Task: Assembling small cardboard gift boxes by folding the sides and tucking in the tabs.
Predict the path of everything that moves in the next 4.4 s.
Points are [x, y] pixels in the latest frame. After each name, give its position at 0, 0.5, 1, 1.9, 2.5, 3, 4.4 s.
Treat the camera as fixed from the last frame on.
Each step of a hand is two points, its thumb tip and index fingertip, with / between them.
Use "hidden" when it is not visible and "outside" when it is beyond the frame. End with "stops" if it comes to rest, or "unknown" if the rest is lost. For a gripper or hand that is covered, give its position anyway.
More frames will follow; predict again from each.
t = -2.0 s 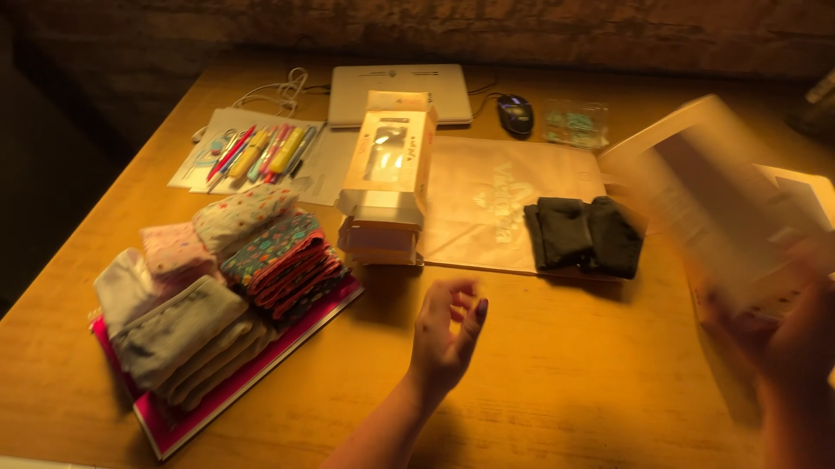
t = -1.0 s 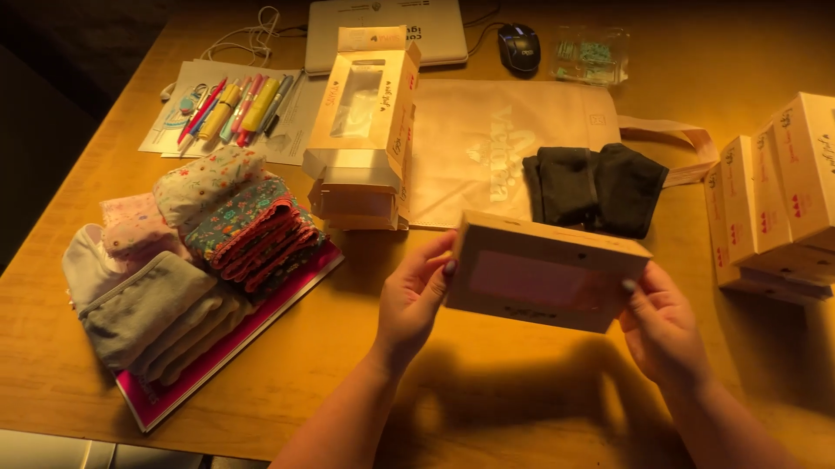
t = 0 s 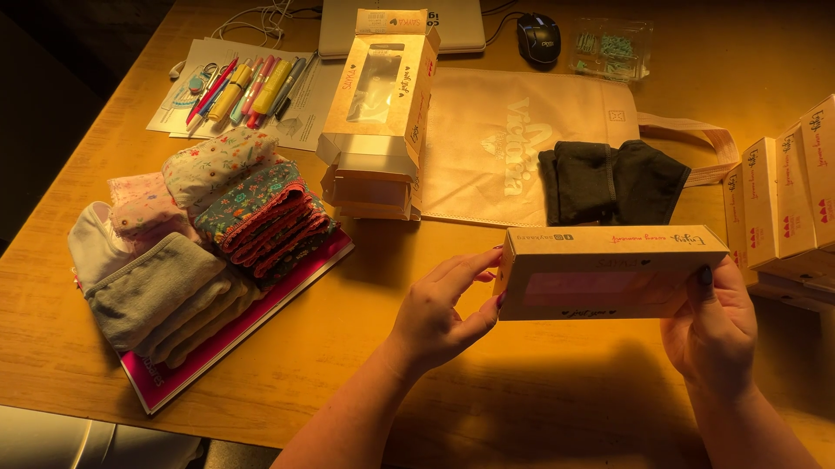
kraft cardboard gift box with window: [608, 272] [601, 273] [602, 278] [583, 273] [593, 293] [594, 284] [580, 283]
left hand: [499, 299]/[500, 256] [495, 302]/[487, 250] [480, 290]/[481, 241] [456, 261]/[445, 250] [499, 305]/[472, 271] [488, 287]/[447, 292] [464, 276]/[466, 255]
right hand: [700, 272]/[687, 240] [688, 271]/[674, 240] [691, 260]/[669, 239] [670, 272]/[646, 241] [683, 279]/[665, 241] [686, 281]/[671, 246] [672, 278]/[658, 248]

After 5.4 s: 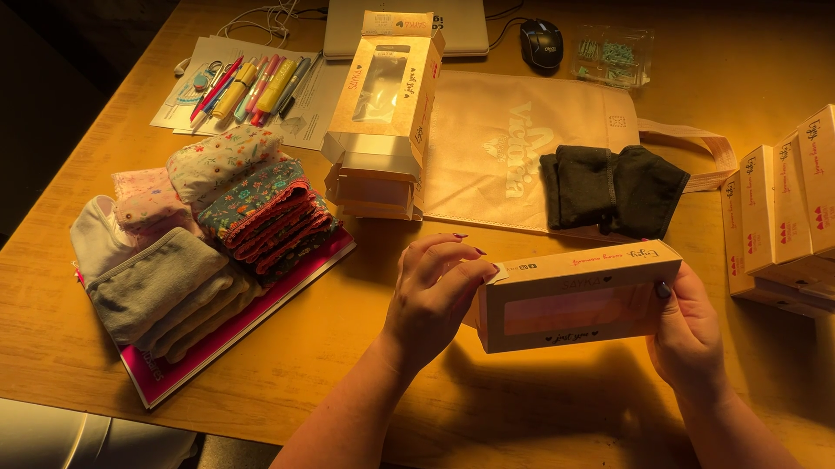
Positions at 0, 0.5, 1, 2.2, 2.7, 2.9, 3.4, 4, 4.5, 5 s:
kraft cardboard gift box with window: [574, 296] [604, 269] [597, 267] [610, 242] [567, 288] [569, 292] [565, 282] stops
left hand: [480, 270]/[488, 269] [490, 278]/[496, 275] [497, 288]/[497, 283] [466, 269]/[469, 250] [524, 307]/[554, 300] [519, 305]/[543, 291] [510, 298]/[537, 286] stops
right hand: [661, 286]/[647, 252] [690, 270]/[676, 244] [679, 264]/[657, 242] [677, 286]/[696, 243] [624, 348]/[617, 332] [618, 361]/[675, 346] [622, 347]/[659, 326] [614, 340]/[651, 325] [614, 348]/[652, 335] [622, 355]/[667, 348]

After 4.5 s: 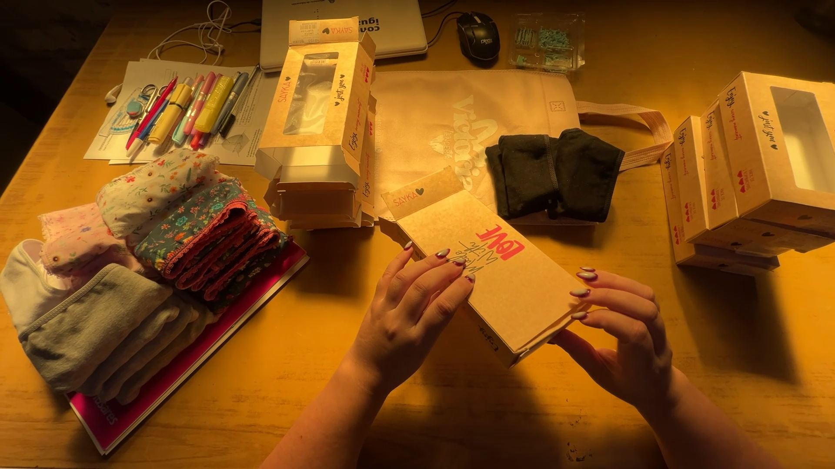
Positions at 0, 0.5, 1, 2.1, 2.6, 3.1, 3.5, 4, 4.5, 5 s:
kraft cardboard gift box with window: [492, 270] [496, 274] [502, 277] [513, 287] [517, 284] [500, 273] [499, 264] [502, 274] [508, 276] [506, 281]
right hand: [554, 333]/[585, 317] [563, 338]/[599, 327] [573, 334]/[579, 315] [558, 356]/[564, 348] [580, 348]/[594, 319] [601, 347]/[564, 284] [581, 324]/[560, 306] [606, 288]/[640, 298] [587, 297]/[604, 300] [583, 295]/[600, 294]

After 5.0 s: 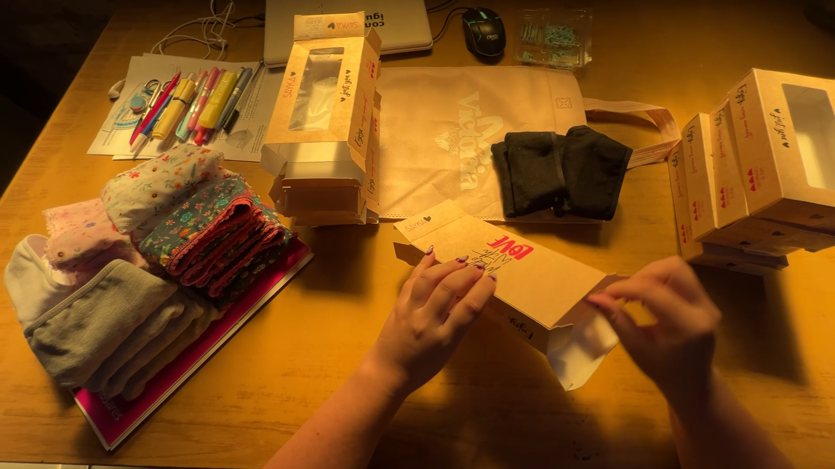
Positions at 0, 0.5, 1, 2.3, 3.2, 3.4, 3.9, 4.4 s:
kraft cardboard gift box with window: [515, 280] [515, 281] [532, 281] [482, 244] [412, 157] stops
kraft cardboard gift box with window: [788, 146] [788, 146] [788, 146] [788, 146] [788, 146] [796, 160] [592, 198] [502, 254]
left hand: [464, 294]/[490, 281] [478, 297]/[503, 285] [487, 313]/[511, 293] [442, 280]/[406, 229] [464, 308]/[469, 286] [465, 310]/[473, 294] [405, 284]/[416, 239] [419, 260]/[419, 227]
right hand: [591, 294]/[608, 294] [560, 362]/[567, 353] [622, 376]/[628, 326] [519, 297]/[516, 271] [748, 170]/outside [746, 189]/outside [628, 292]/[723, 189] [571, 272]/[600, 207]

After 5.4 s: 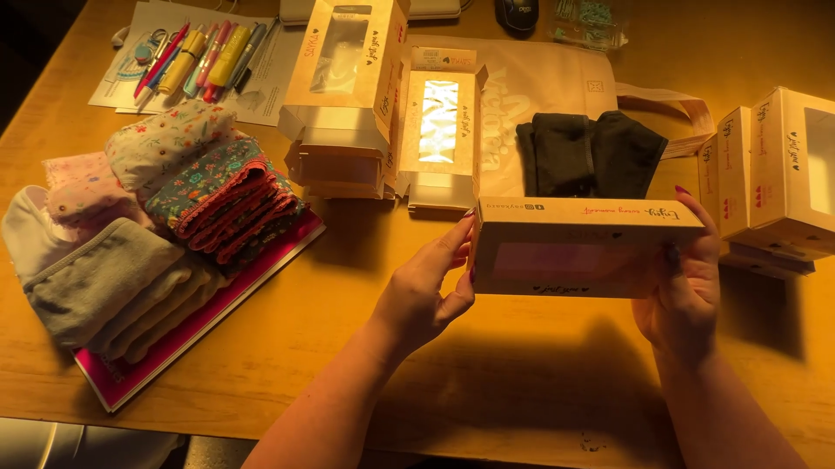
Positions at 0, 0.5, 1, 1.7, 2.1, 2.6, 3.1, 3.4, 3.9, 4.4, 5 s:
kraft cardboard gift box with window: [583, 248] [577, 252] [552, 270] [550, 264] [543, 295] [543, 272] [534, 282] [568, 259] [570, 236] [575, 212] [538, 268]
left hand: [469, 273]/[469, 220] [437, 260]/[440, 216] [431, 245]/[436, 265] [439, 253]/[426, 266] [461, 295]/[468, 304] [459, 270]/[458, 258] [444, 258]/[458, 256] [457, 264]/[449, 244] [473, 278]/[472, 256] [475, 280]/[435, 230] [469, 274]/[493, 265]
right hand: [671, 249]/[687, 201] [670, 244]/[669, 197] [644, 253]/[636, 205] [644, 254]/[640, 208] [632, 266]/[619, 214] [633, 255]/[626, 208] [624, 258]/[620, 213] [664, 242]/[662, 203] [653, 236]/[650, 204] [644, 262]/[656, 221] [594, 324]/[640, 307]

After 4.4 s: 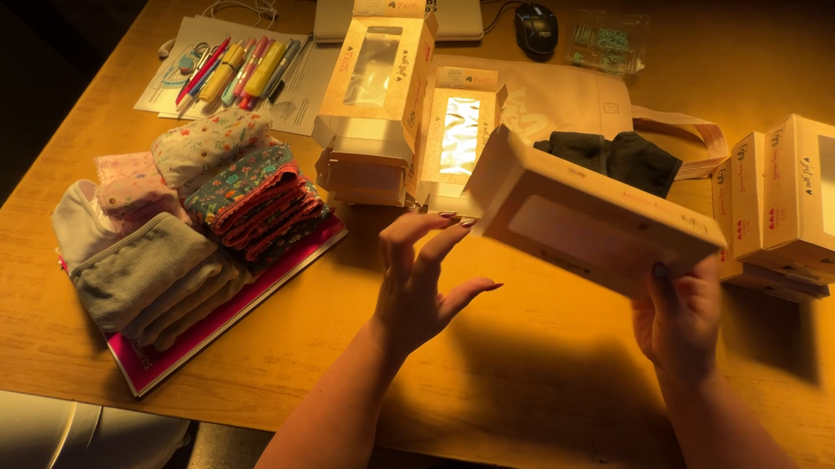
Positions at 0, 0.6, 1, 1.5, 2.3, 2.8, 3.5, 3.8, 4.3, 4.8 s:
kraft cardboard gift box with window: [594, 219] [554, 267] [545, 259] [553, 262] [560, 282] [550, 278] [629, 234] [617, 241] [632, 228] [605, 245]
left hand: [497, 279]/[462, 229] [491, 272]/[515, 264] [487, 275]/[516, 263] [483, 271]/[509, 254] [501, 289]/[525, 274] [503, 281]/[526, 274] [583, 371]/[537, 346] [573, 359]/[532, 330] [536, 328]/[540, 330] [536, 335]/[540, 333]
right hand: [659, 270]/[671, 231] [611, 326]/[656, 309] [606, 320]/[640, 304] [658, 325]/[681, 323] [601, 353]/[615, 336] [614, 305]/[615, 318] [663, 324]/[652, 282] [654, 320]/[655, 281] [669, 299]/[671, 266] [653, 313]/[652, 278]

